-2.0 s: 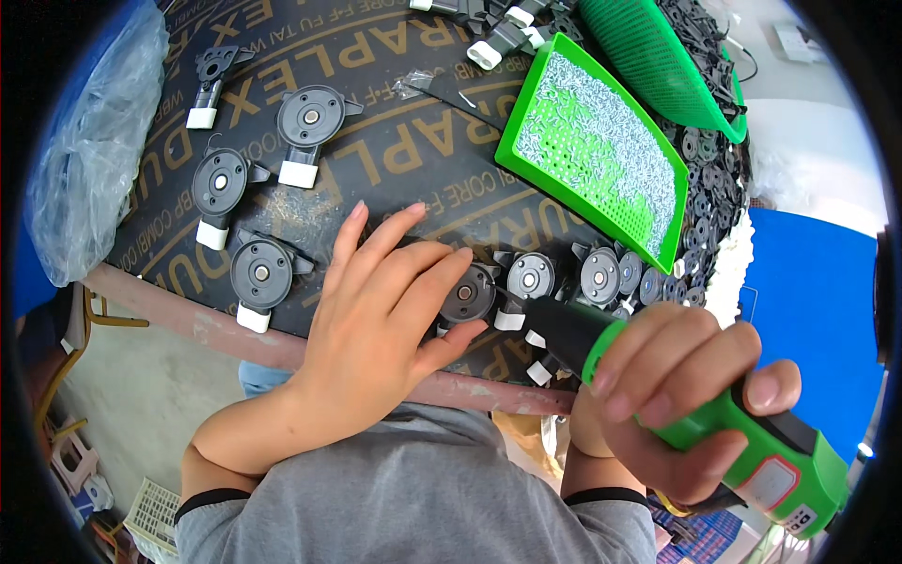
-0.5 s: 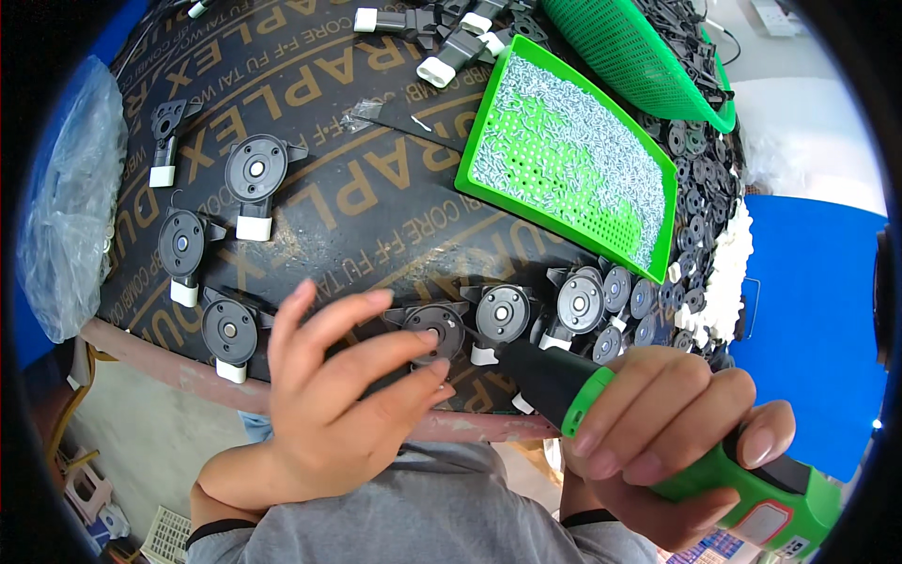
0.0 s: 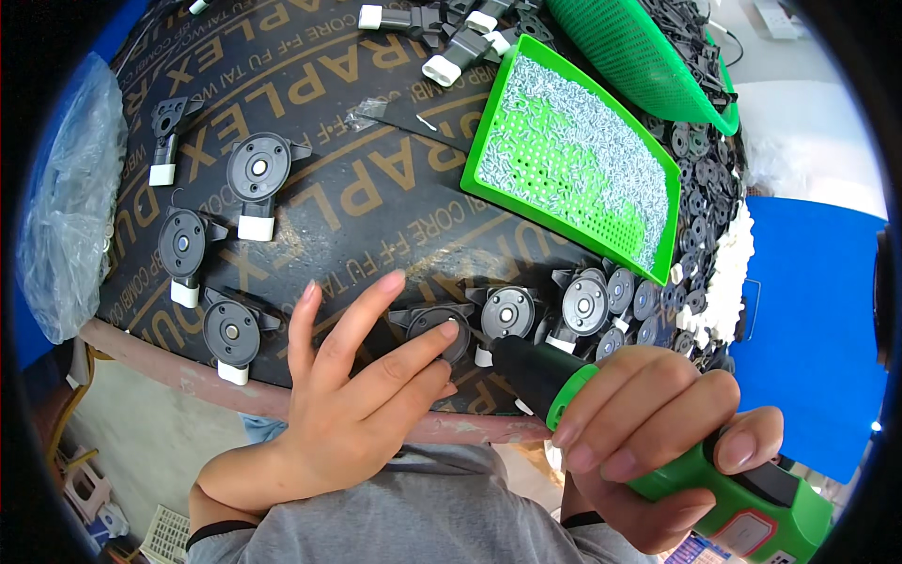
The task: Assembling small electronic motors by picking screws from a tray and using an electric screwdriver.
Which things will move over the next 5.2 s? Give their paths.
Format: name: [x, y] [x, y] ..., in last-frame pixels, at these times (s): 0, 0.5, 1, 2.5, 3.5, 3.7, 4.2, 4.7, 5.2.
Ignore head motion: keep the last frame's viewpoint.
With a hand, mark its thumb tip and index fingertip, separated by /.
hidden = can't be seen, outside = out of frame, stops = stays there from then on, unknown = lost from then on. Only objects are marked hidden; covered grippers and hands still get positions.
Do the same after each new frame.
green electric screwdriver: [662, 451] [684, 487] [673, 525] [651, 528] [592, 533] [629, 526] [646, 474] [643, 477] [667, 483]
left hand: [435, 389]/[426, 373] [436, 381]/[431, 358] [440, 383]/[447, 362] [426, 408]/[410, 317] [445, 365]/[450, 298] [452, 364]/[455, 298] [455, 365]/[452, 298] [454, 366]/[454, 299] [456, 372]/[459, 315]
right hand: [693, 537]/[765, 451] outside/[808, 506] outside outside outside/[635, 545] outside/[709, 563] [691, 553]/[750, 481] [676, 556]/[745, 479] [702, 562]/[765, 496]

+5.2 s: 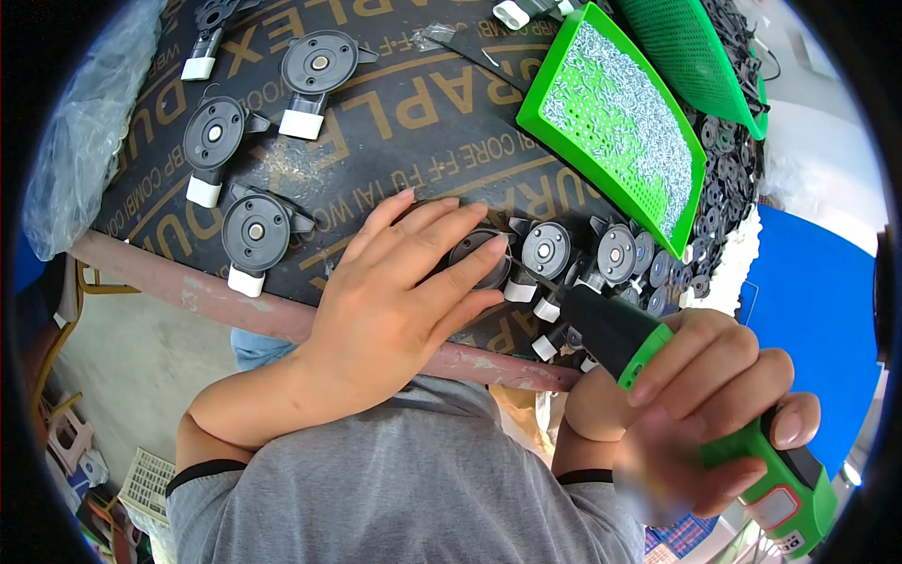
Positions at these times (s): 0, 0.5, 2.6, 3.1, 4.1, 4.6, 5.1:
green electric screwdriver: [709, 416] [688, 434] [792, 327] [801, 300] [784, 264] [777, 252] [729, 430]
round black motor assembly with white tab: [479, 261] [480, 258] [501, 264] [501, 264] [501, 264] [501, 264] [482, 263]
left hand: [480, 306]/[494, 246] [469, 300]/[485, 254] [470, 329]/[496, 237] [612, 218]/[616, 181] [602, 158]/[645, 114] [441, 335]/[483, 234] [470, 299]/[482, 222]
right hand: [735, 502]/[799, 427] [714, 533]/[778, 460] [824, 330]/[829, 283] [834, 319]/[810, 246] [782, 201]/[794, 203] [776, 199]/[788, 202] [750, 540]/[839, 426]

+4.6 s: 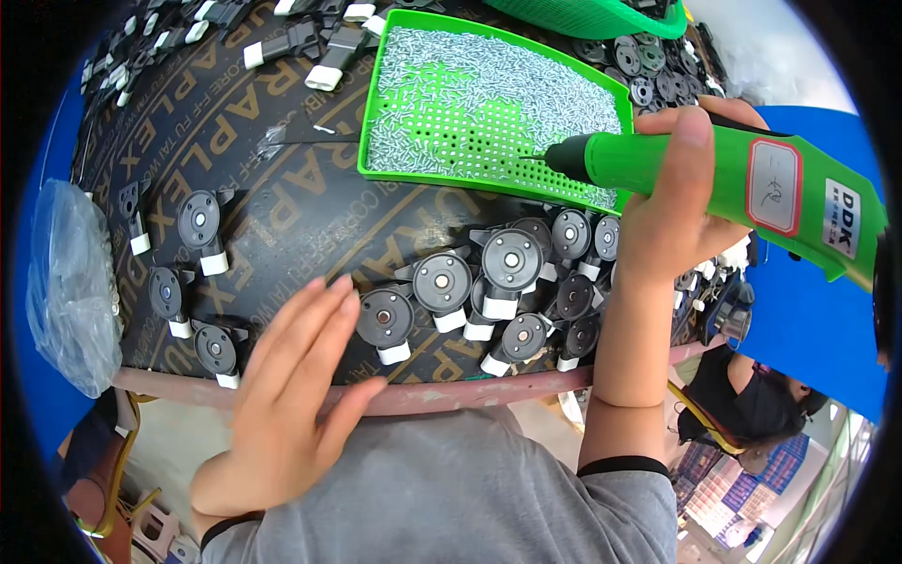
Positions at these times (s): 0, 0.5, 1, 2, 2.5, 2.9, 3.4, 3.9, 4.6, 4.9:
green electric screwdriver: [719, 176] [557, 499] [409, 500] [776, 315] [728, 189] [720, 185] [439, 462] [342, 448] [753, 247] [713, 190]
round black motor assembly with white tab: [383, 319] [391, 312] [394, 314] [388, 338] stops
round black motor assembly with white tab: [214, 348] [214, 348] [214, 348] [221, 345] [316, 305] [342, 295] [345, 294] [348, 295] [365, 294] [374, 292]
left hand: [368, 386]/[353, 301] [403, 342]/[376, 278] [405, 344]/[381, 279] [259, 370]/[214, 312] [326, 336]/[285, 281] [352, 323]/[317, 270] [368, 325]/[339, 259] [368, 322]/[341, 260] [388, 324]/[361, 260] [394, 324]/[365, 255]
right hand: [685, 105]/[710, 99] outside outside/[440, 533] [852, 337]/[854, 244] [725, 117]/[735, 111] [714, 116]/[724, 109] outside/[609, 543] [354, 510]/[335, 337] [803, 194]/[794, 138] [704, 108]/[721, 100]

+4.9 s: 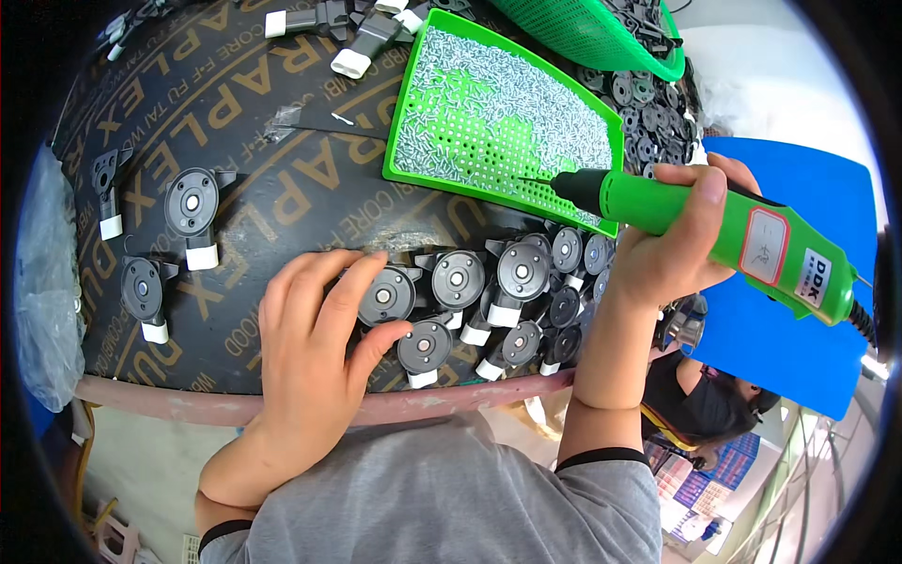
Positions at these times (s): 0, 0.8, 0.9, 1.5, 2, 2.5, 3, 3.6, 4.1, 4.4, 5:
green electric screwdriver: [705, 226] [701, 222] [699, 220] [737, 274] [561, 470] [535, 430] [741, 259] [699, 209] [607, 460] [556, 478] [552, 465]
right hand: [710, 163]/[720, 153] [697, 166]/[713, 158] [691, 164]/[706, 155] [776, 255]/[780, 227] [592, 532]/[692, 411] [548, 463]/[632, 260] [767, 221]/[778, 184] [701, 145]/[719, 136] [672, 539]/[735, 460] [589, 550]/[652, 467] [590, 543]/[644, 455]

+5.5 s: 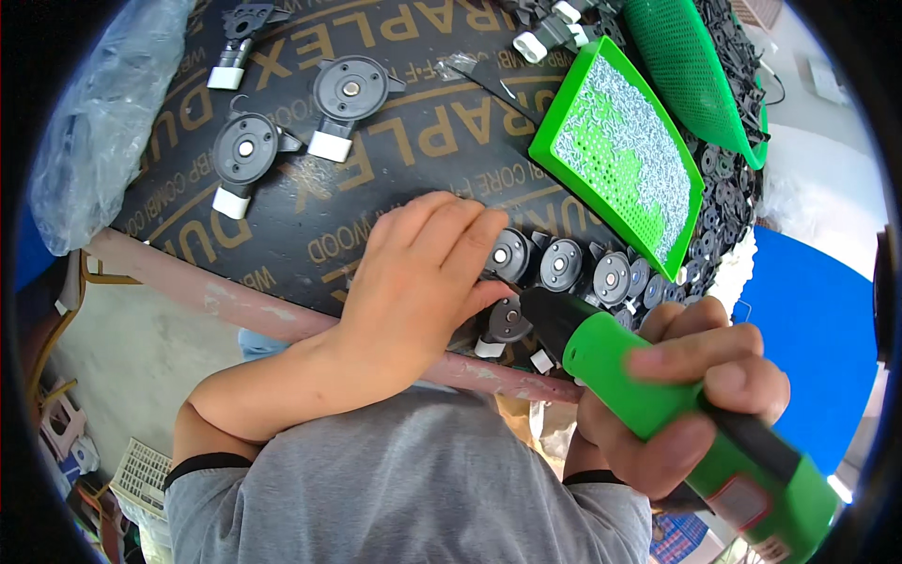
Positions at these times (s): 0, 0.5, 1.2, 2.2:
green electric screwdriver: [676, 416] [779, 330] [761, 293] [706, 384]
round black motor assembly with white tab: [502, 255] [515, 274] stops
round black motor assembly with white tab: [351, 89] [370, 87] [463, 236] [478, 236]
left hand: [483, 294]/[507, 219] [335, 122]/[367, 42] [440, 265]/[468, 193] [469, 270]/[489, 198]
right hand: [642, 474]/[722, 389] [811, 308]/[814, 291] [778, 241]/[780, 237] [728, 452]/[790, 360]

